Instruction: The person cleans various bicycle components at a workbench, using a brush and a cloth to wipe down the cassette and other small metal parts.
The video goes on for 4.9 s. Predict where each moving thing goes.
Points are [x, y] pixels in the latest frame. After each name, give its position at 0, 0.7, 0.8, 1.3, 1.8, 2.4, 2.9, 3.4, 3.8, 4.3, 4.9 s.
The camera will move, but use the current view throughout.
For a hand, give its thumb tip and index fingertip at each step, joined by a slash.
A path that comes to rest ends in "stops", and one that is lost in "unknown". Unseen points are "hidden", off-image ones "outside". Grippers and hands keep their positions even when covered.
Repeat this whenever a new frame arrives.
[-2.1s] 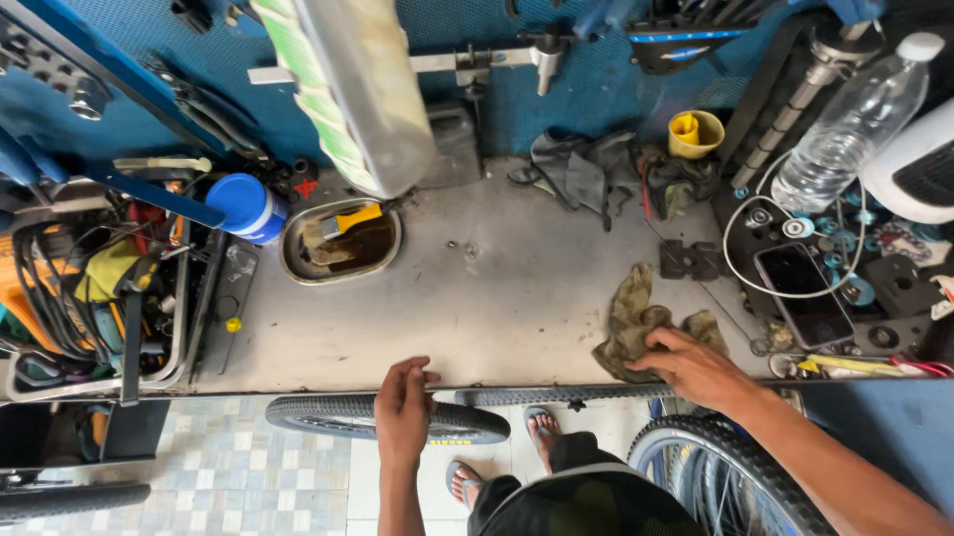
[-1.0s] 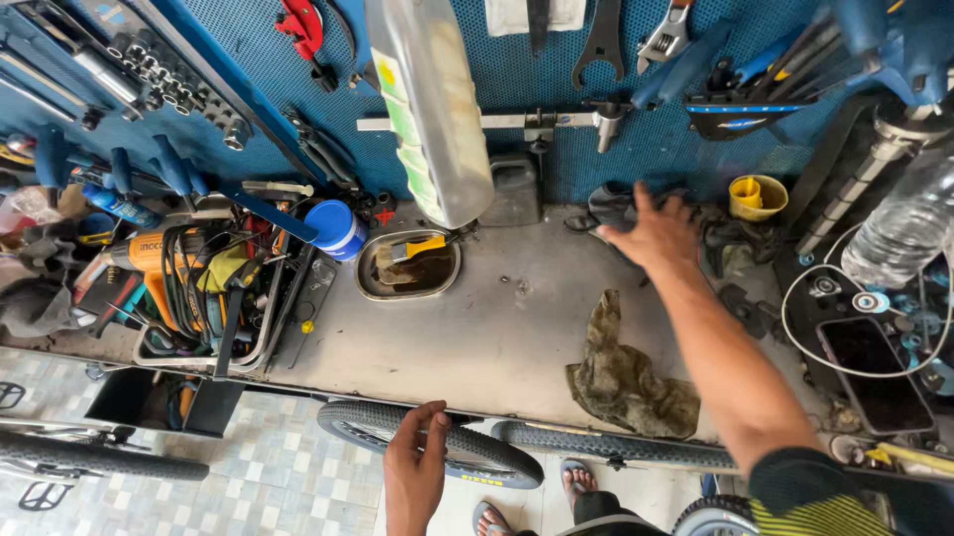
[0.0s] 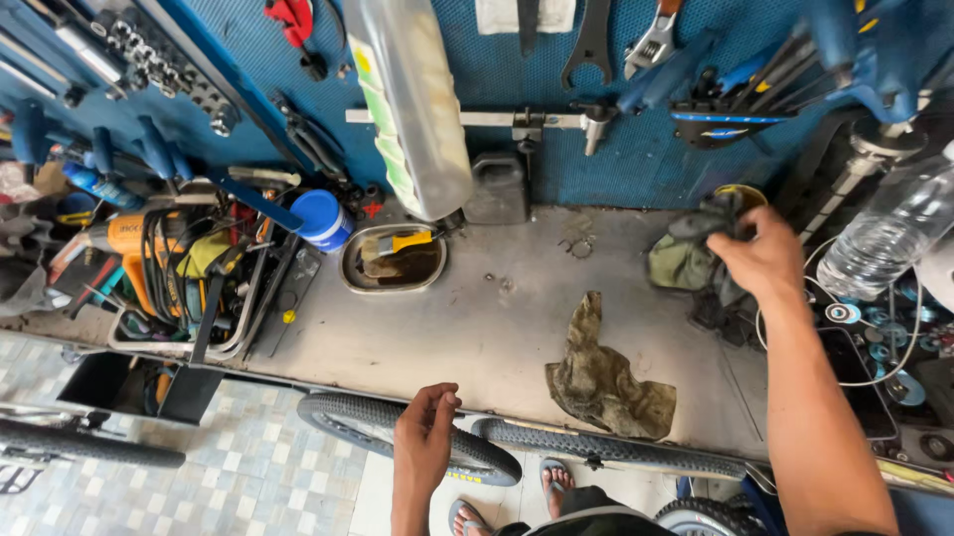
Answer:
dark grey cloth with green patch: [695, 250] [533, 219] [537, 223] [549, 226] stops
small toothed metal ring: [580, 247] hidden hidden hidden hidden [518, 303] [258, 330] hidden hidden hidden hidden
left hand: [451, 393]/[454, 388] [410, 441]/[412, 435] [411, 443]/[413, 435] [438, 422]/[438, 416] [433, 429]/[433, 422] [406, 441]/[406, 433] [298, 492]/[303, 484] [224, 482]/[232, 473] [345, 406]/[350, 399] [484, 376]/[486, 368] [456, 384]/[454, 376]
right hand: [712, 241]/[741, 231] [563, 218]/[551, 199] [560, 224]/[549, 210] [574, 230]/[572, 227] [582, 247]/[593, 230] [526, 297]/[532, 290] [279, 316]/[283, 315] [267, 341]/[258, 318] [478, 339]/[483, 310] [663, 306]/[663, 290] [638, 267]/[635, 252]

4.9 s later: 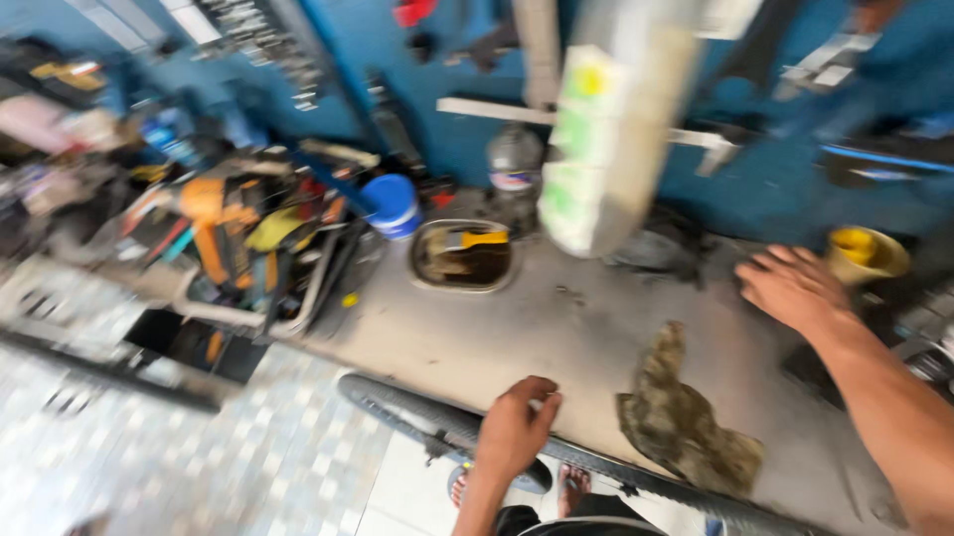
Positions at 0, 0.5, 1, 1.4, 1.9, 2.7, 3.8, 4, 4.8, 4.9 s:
small dark-handled pliers: hidden hidden [576, 325] [297, 417] [203, 381] hidden hidden hidden hidden hidden
flat black plastic plate: [808, 369] [808, 369] [808, 369] [808, 369] [808, 369] [808, 369] [923, 314] outside outside outside
left hand: [559, 397]/[554, 386] [522, 406]/[518, 397] [465, 396]/[468, 387] [328, 395]/[354, 385] [199, 378]/[218, 376] [487, 379]/[497, 362] [687, 396]/[692, 390] [683, 391]/[690, 386] [672, 391]/[677, 385] [672, 394]/[677, 388]
right hand: [752, 298]/[749, 280] [748, 302]/[744, 290] [598, 321]/[599, 310] [331, 436]/[305, 429] [392, 447]/[382, 408] [551, 370]/[552, 350] [937, 335]/outside outside [826, 332]/[833, 303] [776, 333]/[782, 304]

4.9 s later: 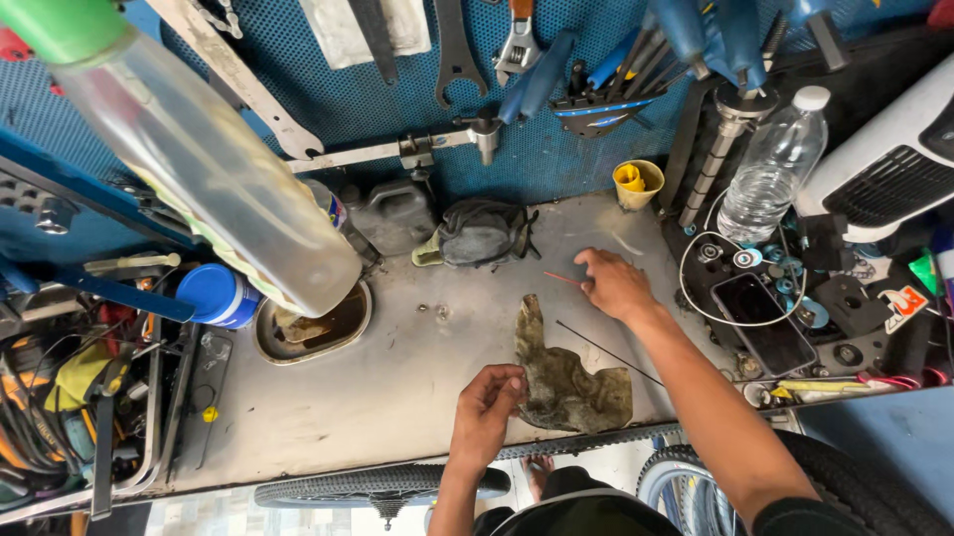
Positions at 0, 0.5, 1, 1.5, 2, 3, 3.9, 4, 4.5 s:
thin red spray straw: [563, 278] [612, 262] [618, 266] hidden hidden hidden hidden hidden hidden
left hand: [516, 383]/[521, 374] [491, 396]/[497, 388] [491, 401]/[496, 392] [495, 396]/[501, 388] [500, 405]/[504, 396] [448, 427]/[451, 416] outside outside/[272, 522] [481, 428]/[489, 415]
right hand: [588, 286]/[583, 260] [617, 252]/[614, 244] [643, 256]/[638, 246] [763, 263]/[786, 258] [614, 262]/[623, 239] [461, 352]/[466, 341] [184, 372]/[191, 370] [265, 349]/[266, 346] [625, 320]/[650, 290]

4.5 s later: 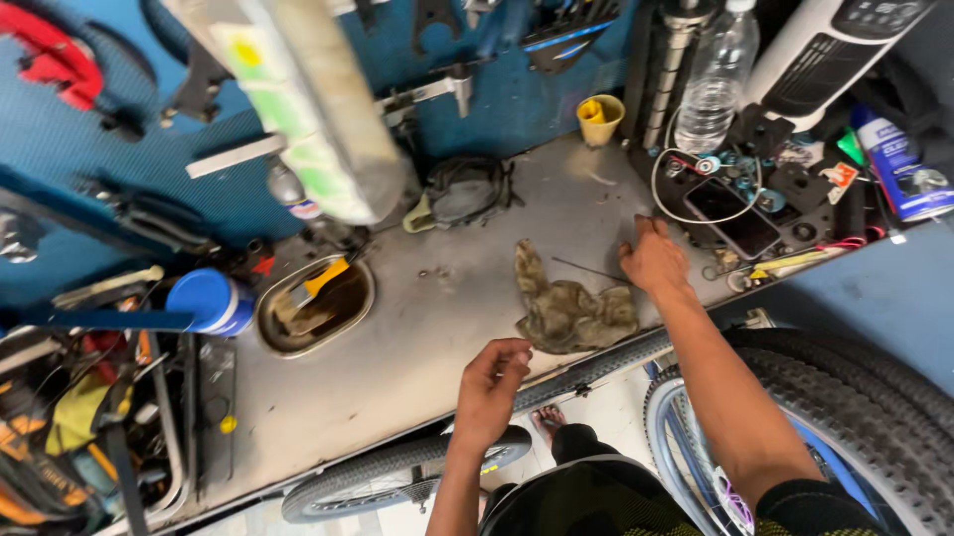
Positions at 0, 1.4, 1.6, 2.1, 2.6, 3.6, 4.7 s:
small greasy jockey wheel: [726, 258] [726, 258] [726, 258] [726, 258] [725, 270] [709, 264] [640, 287]
left hand: [522, 360]/[526, 348] [554, 352]/[555, 343] [556, 353]/[557, 344] [559, 353]/[561, 344] [566, 352]/[567, 343] [570, 352]/[571, 345] [603, 310]/[592, 281]
right hand: [621, 247]/[637, 216] [745, 286]/[759, 277] [766, 274]/[778, 264] [771, 273]/[782, 276] [704, 278]/[745, 272] [677, 273]/[714, 267] [624, 301]/[633, 288]

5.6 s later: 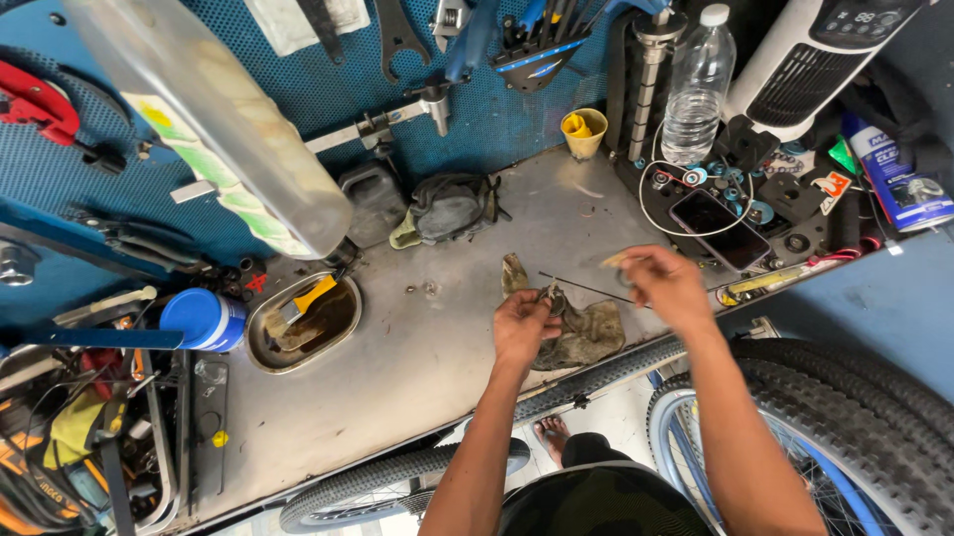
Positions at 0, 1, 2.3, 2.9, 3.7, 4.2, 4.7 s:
dirty olive-brown rag: [574, 328] [574, 328] [574, 328] [574, 328] [547, 313] [497, 322] [521, 217]
small greasy jockey wheel: [550, 299] [358, 394] hidden hidden hidden hidden hidden
white tray full of tools: [82, 439] [82, 439] [49, 475] [40, 486] stops
left hand: [547, 301]/[543, 295] [347, 406]/[352, 394] outside outside [365, 400]/[366, 395] [315, 418]/[315, 417] [321, 428]/[315, 430]
right hand: [624, 269]/[623, 258] [363, 386]/[365, 381] [109, 488]/[128, 495] [226, 440]/[229, 404] [544, 309]/[556, 302] [500, 353]/[499, 330] [549, 243]/[531, 231]

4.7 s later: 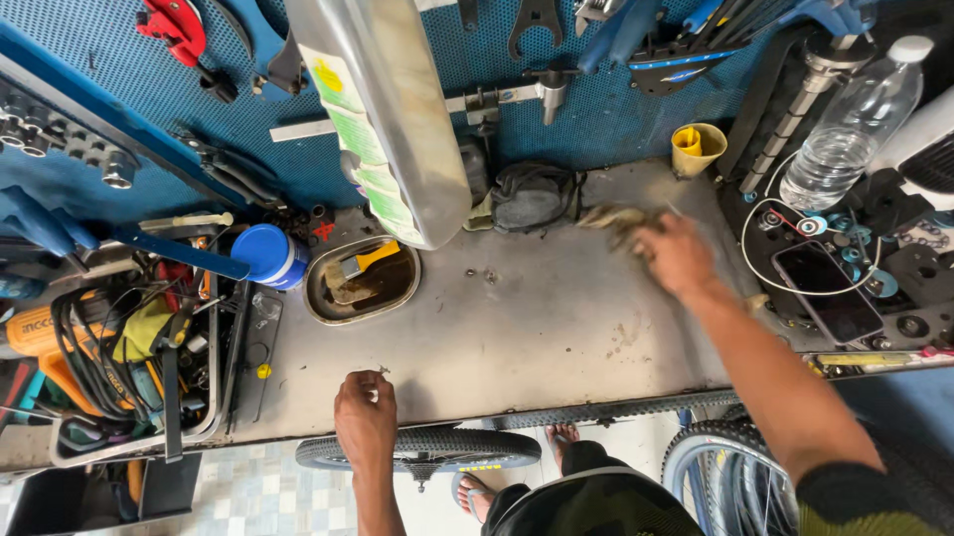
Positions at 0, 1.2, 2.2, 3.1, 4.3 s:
dirty olive-brown rag: [623, 223] [513, 313] stops
dark grey cloth with green patch: [529, 197] [529, 197] [631, 174] [646, 190] [646, 190]
left hand: [384, 379]/[377, 379] [412, 363]/[400, 388] [423, 368]/[415, 380] [410, 381]/[402, 395] [293, 533]/outside
right hand: [644, 256]/[629, 240] [501, 293]/[505, 254] [620, 213]/[640, 159] [558, 211]/[561, 202] [253, 340]/[251, 337]

